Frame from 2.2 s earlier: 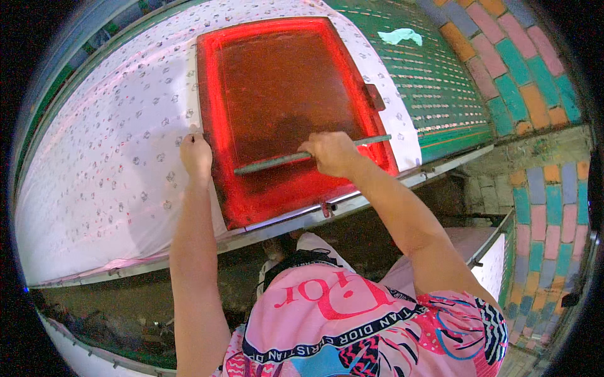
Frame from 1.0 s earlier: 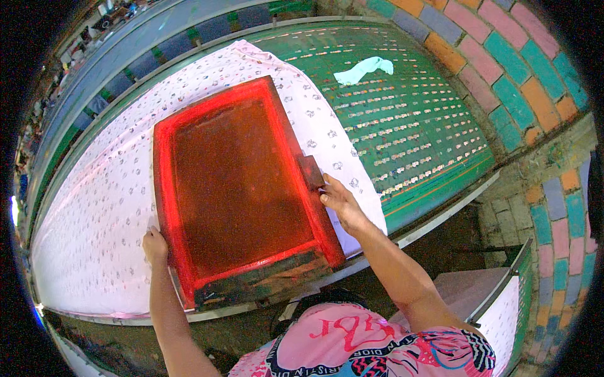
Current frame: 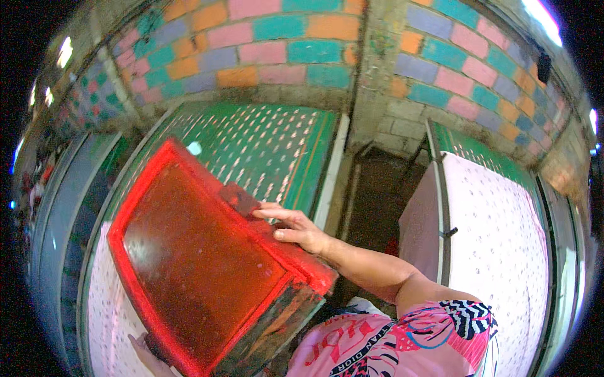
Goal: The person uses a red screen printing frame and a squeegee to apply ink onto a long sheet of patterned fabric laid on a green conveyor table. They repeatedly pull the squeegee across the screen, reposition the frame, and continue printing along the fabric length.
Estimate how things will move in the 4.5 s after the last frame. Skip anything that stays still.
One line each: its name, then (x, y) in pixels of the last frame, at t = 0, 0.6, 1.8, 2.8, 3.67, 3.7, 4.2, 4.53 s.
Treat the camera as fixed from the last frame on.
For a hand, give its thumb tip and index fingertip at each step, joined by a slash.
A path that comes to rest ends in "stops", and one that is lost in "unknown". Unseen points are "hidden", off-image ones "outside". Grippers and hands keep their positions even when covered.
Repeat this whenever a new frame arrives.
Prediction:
red screen printing frame: (203, 256) (400, 144) (476, 119) (483, 118) (522, 137) (524, 139) (546, 157) (553, 163)
paint-stained dark green squeegee: (274, 330) (389, 218) (441, 132) (443, 111) (493, 130) (496, 131) (524, 153) (535, 160)
left hand: (130, 335)/(149, 330) (279, 123)/(285, 135) (456, 97)/(452, 102) (491, 125)/(486, 127) (527, 146)/(522, 149) (528, 147)/(524, 150) (546, 157)/(543, 160) (552, 158)/(549, 161)
right hand: (272, 240)/(254, 216) (458, 179)/(454, 163) (493, 176)/(501, 184) (451, 121)/(464, 137) (505, 134)/(513, 146) (508, 136)/(516, 147) (542, 170)/(546, 181) (552, 183)/(556, 191)

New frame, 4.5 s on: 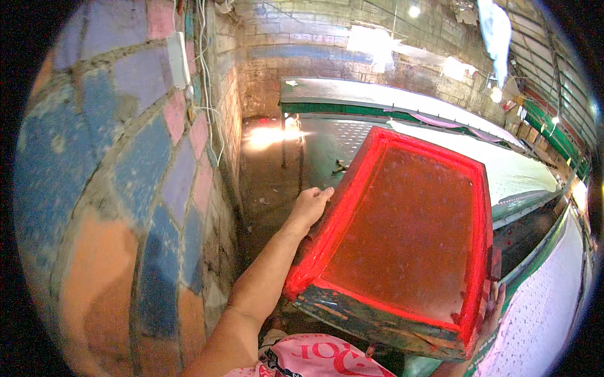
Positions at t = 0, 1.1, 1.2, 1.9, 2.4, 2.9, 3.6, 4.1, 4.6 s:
red screen printing frame: (404, 234) (326, 118) (319, 111) (292, 88) (283, 83) (288, 82) (310, 83) (323, 83) (346, 87)
paint-stained dark green squeegee: (377, 323) (307, 144) (301, 135) (280, 101) (279, 97) (285, 94) (309, 94) (324, 96) (347, 99)
left hand: (331, 189)/(327, 201) (290, 102)/(288, 108) (284, 99)/(283, 104) (257, 83)/(257, 86) (247, 81)/(248, 85) (252, 83)/(252, 86) (273, 83)/(273, 86) (290, 84)/(290, 87) (310, 87)/(308, 86)
right hand: (495, 304)/(501, 284) (378, 133)/(383, 130) (367, 121)/(372, 120) (318, 89)/(322, 87) (306, 83)/(307, 81) (308, 81)/(309, 79) (330, 84)/(331, 83) (344, 86)/(344, 83) (367, 89)/(366, 87)

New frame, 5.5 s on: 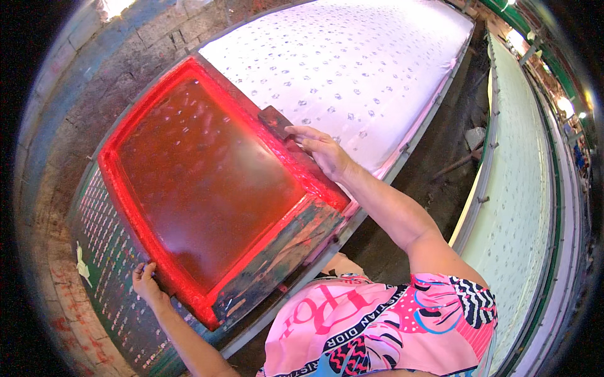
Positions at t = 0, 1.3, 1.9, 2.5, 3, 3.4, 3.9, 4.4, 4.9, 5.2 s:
red screen printing frame: (203, 181) (247, 171) (259, 168) (254, 172) stops
paint-stained dark green squeegee: (281, 264) (322, 230) (322, 230) (317, 220) (304, 219) (245, 161) (203, 118) (200, 108) (215, 124) (252, 161)
left hand: (151, 264)/(142, 261) (196, 246)/(185, 244) (201, 234)/(200, 238) (191, 228)/(188, 230) (192, 229)/(185, 228) (194, 235)/(184, 234) (194, 241)/(181, 240) (195, 246)/(182, 243) (193, 242)/(181, 240) (191, 238)/(181, 236)
right hand: (301, 141)/(286, 131) (342, 124)/(329, 117) (344, 236)/(326, 231) (328, 218)/(310, 217) (313, 215)/(296, 214) (251, 161)/(237, 163) (205, 118)/(198, 118) (205, 106)/(196, 108) (221, 121)/(215, 125) (259, 158)/(248, 162)

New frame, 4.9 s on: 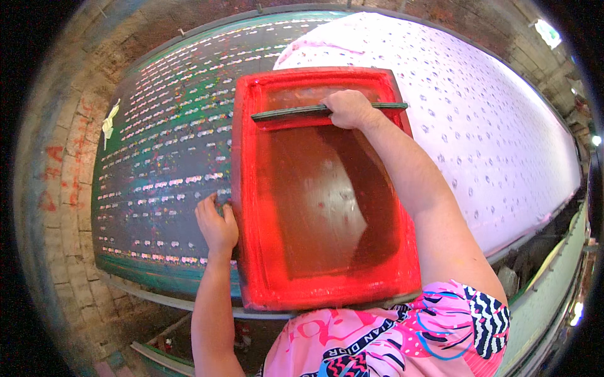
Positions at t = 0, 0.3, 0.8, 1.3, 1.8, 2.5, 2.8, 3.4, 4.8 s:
red screen printing frame: (326, 181) (326, 181) (326, 181) (333, 177) (313, 173) (331, 178) (325, 174) (434, 157) (482, 170)
paint-stained dark green squeegee: (330, 110) (339, 183) (346, 281) (346, 296) (321, 278) (341, 292) (342, 292) (468, 249) (510, 240)
left hand: (225, 205)/(215, 195) (226, 199)/(217, 190) (227, 193)/(219, 185) (221, 189)/(217, 190) (210, 199)/(207, 206) (219, 198)/(220, 208) (206, 197)/(212, 206) (375, 172)/(376, 181) (453, 183)/(449, 190)
right hand: (338, 113)/(329, 110) (347, 187)/(335, 180) (350, 286)/(338, 274) (357, 304)/(358, 286) (424, 233)/(431, 212) (425, 207)/(425, 188) (438, 200)/(435, 180) (509, 172)/(505, 165) (515, 248)/(513, 239)

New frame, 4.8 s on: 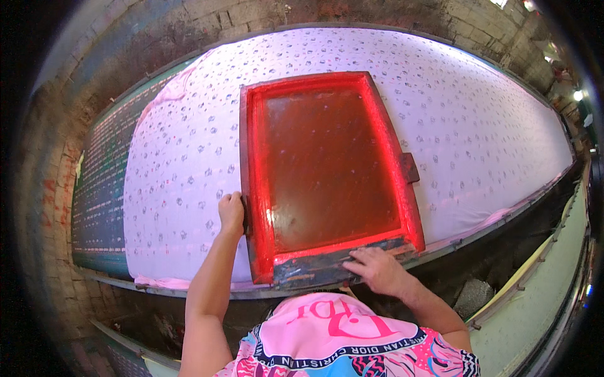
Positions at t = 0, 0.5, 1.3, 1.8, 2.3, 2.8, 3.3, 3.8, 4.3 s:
paint-stained dark green squeegee: (344, 265) (347, 252) (322, 173) (308, 100) (307, 85) (308, 88) (320, 146) (340, 230) (344, 260)
left hand: (236, 194)/(240, 202) (241, 183)/(242, 189) (233, 188)/(238, 194) (228, 198)/(229, 202) (227, 202)/(227, 206) (227, 200)/(228, 206) (234, 193)/(236, 202) (237, 188)/(240, 194) (234, 185)/(235, 191)
right hand: (362, 276)/(349, 264) (355, 255)/(342, 248) (326, 176)/(316, 170) (312, 103)/(302, 99) (311, 85)/(300, 83) (314, 89)/(304, 88) (323, 149)/(318, 147) (342, 234)/(333, 229) (335, 278)/(335, 254)

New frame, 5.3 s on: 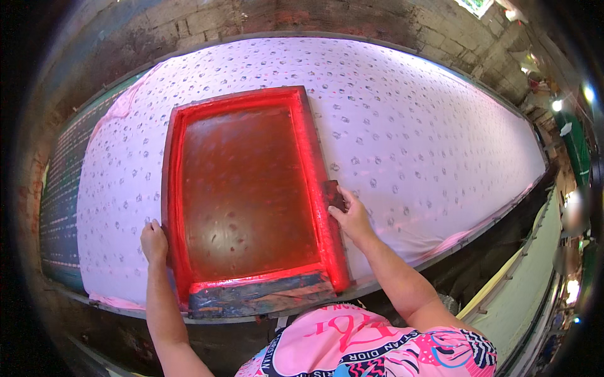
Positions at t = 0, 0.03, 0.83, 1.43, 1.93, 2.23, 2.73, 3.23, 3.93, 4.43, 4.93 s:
red screen printing frame: (250, 193) (249, 194) (246, 194) (243, 189) (243, 189) (243, 189) (243, 189) (247, 194) (250, 189) (302, 172) (403, 157)
paint-stained dark green squeegee: (261, 295) (260, 295) (257, 293) (283, 174) (299, 142) (279, 159) (243, 266) (260, 295) (259, 291) (321, 273) (432, 236)
left hand: (152, 219)/(154, 226) (153, 220)/(155, 226) (154, 218)/(157, 226) (152, 216)/(160, 226) (152, 218)/(159, 229) (152, 217)/(159, 228) (152, 215)/(160, 228) (152, 217)/(156, 227) (150, 217)/(153, 226) (179, 194)/(187, 204) (330, 172)/(332, 178)
right hand: (328, 208)/(336, 187) (328, 208)/(336, 187) (270, 307)/(253, 295) (280, 176)/(281, 169) (295, 136)/(299, 134) (274, 158)/(276, 151) (250, 277)/(243, 266) (261, 319)/(250, 297) (325, 203)/(335, 182) (394, 169)/(392, 154) (465, 164)/(459, 158)

